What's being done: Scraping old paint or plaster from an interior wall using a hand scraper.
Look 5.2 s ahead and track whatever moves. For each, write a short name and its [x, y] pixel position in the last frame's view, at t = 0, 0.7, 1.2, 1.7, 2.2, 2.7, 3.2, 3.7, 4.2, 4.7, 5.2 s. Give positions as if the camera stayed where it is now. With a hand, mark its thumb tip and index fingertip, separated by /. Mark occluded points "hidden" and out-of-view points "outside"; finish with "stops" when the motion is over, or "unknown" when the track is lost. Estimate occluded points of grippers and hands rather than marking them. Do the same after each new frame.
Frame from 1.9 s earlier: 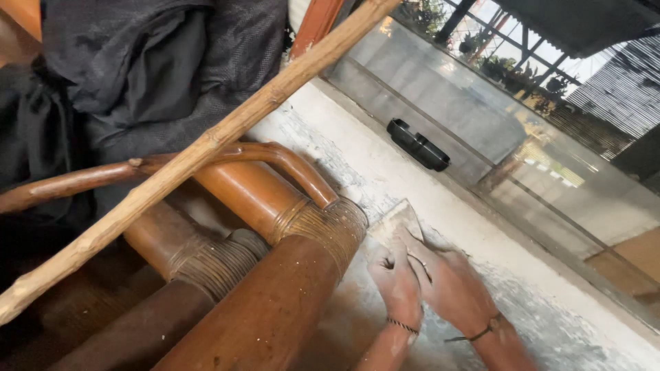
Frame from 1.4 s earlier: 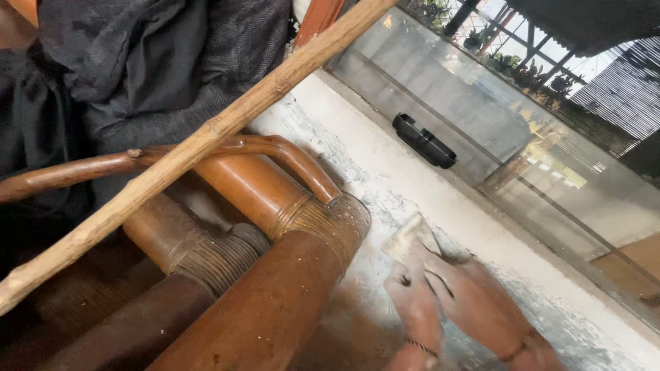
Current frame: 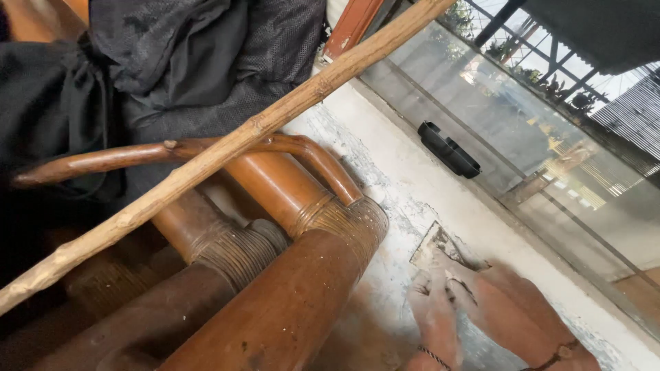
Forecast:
metal paint scraper with wooden handle: [441, 258] [408, 235] [425, 235] [428, 235] [421, 244] [425, 242] [432, 249] [446, 258] [496, 335] outside outside
left hand: [436, 267]/[442, 283] [404, 247]/[420, 250] [420, 251]/[434, 250] [420, 248]/[429, 257] [407, 244]/[419, 260] [415, 247]/[422, 269] [422, 250]/[432, 270] [427, 261]/[442, 269] outside outside outside
right hand: [456, 289]/[449, 273] [436, 260]/[438, 258] [444, 267]/[440, 262] [449, 272]/[446, 264] [429, 277]/[436, 241] [430, 281]/[433, 245] [440, 293]/[437, 262] [451, 300]/[454, 272] [555, 312]/[585, 318] outside outside

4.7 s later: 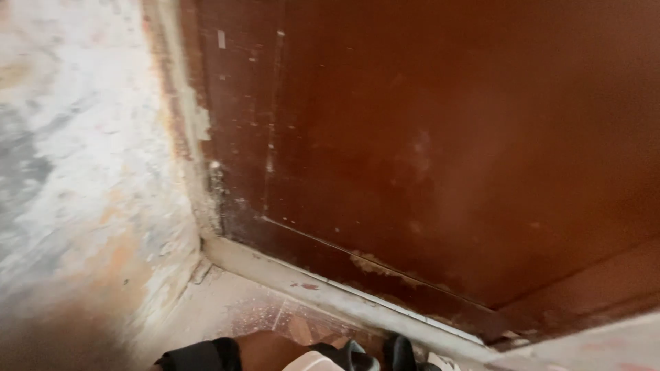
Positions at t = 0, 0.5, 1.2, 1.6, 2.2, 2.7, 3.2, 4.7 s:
metal paint scraper with wooden handle: outside [153, 237] outside outside outside outside outside outside
left hand: [320, 216]/[321, 209] [254, 222]/[263, 217] outside outside outside outside outside unknown
right hand: outside/[9, 121] [160, 260]/[146, 186] outside unknown

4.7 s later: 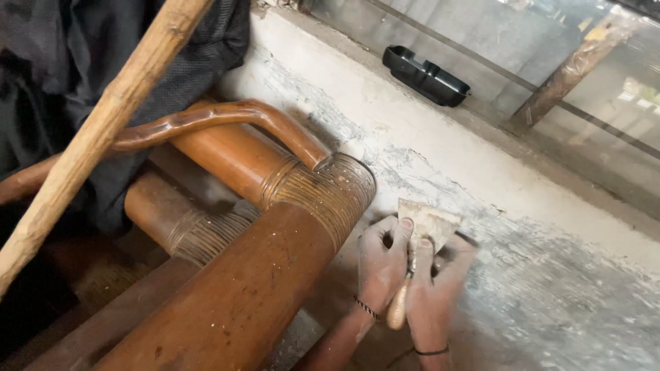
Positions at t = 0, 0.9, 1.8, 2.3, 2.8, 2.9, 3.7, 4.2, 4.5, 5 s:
metal paint scraper with wooden handle: [423, 235] [421, 230] [421, 232] [428, 230] [430, 233] [432, 233] [438, 236] [435, 233] [429, 233] [416, 215]
left hand: [407, 220]/[401, 247] [405, 219]/[411, 241] [404, 218]/[399, 239] [410, 213]/[406, 236] [411, 217]/[411, 240] [415, 216]/[412, 240] [420, 222]/[416, 249] [416, 219]/[416, 247] [414, 221]/[413, 247] [413, 229]/[411, 254]
right hand: [426, 244]/[442, 236] [424, 233]/[423, 222] [422, 236]/[420, 227] [429, 231]/[427, 221] [430, 234]/[430, 224] [433, 235]/[441, 224] [437, 243]/[442, 237] [434, 238]/[437, 231] [425, 237]/[427, 225] [408, 219]/[422, 203]

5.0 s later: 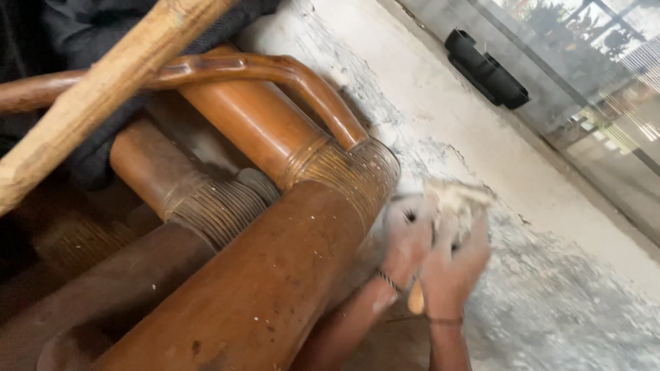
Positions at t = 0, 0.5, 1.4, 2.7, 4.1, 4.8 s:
metal paint scraper with wooden handle: [453, 212] [448, 215] [455, 223] [457, 211] [439, 193] [431, 183]
left hand: [442, 225]/[433, 249] [431, 212]/[434, 227] [438, 209]/[439, 240] [436, 201]/[442, 232] [433, 208]/[443, 230] [425, 196]/[451, 204]
right hand: [450, 216]/[464, 203] [444, 222]/[460, 212] [452, 229]/[460, 219] [453, 221]/[466, 212] [463, 247]/[463, 197] [470, 241]/[475, 243]

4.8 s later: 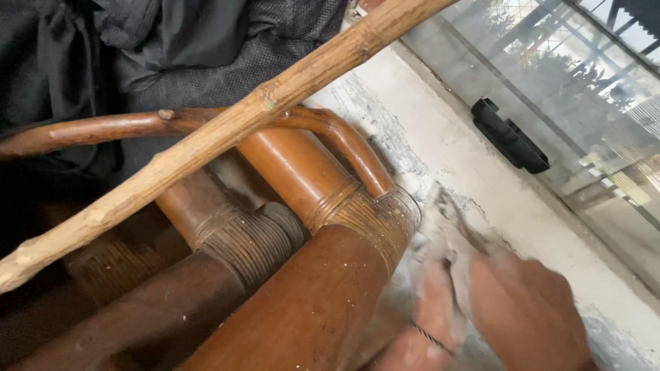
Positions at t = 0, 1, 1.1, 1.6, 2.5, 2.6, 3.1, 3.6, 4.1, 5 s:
metal paint scraper with wooden handle: [449, 225] [466, 227] [472, 236] [470, 238] [479, 245] [480, 250] [492, 262] [467, 235] [489, 271] hidden
left hand: [443, 237]/[469, 247] [457, 241]/[468, 264] [463, 250]/[474, 278] [462, 251]/[468, 279] [474, 263]/[483, 286] [470, 259]/[477, 288] [485, 268]/[490, 293] [481, 264]/[497, 284] [470, 274]/[478, 300] [439, 315]/[438, 313]
right hand: [486, 284]/[491, 286] [491, 283]/[505, 286] [488, 284]/[489, 252] [486, 283]/[481, 251] [492, 288]/[488, 251] [493, 294]/[489, 266] [506, 306]/[503, 279] [493, 302]/[496, 289] [498, 310]/[493, 284] outside

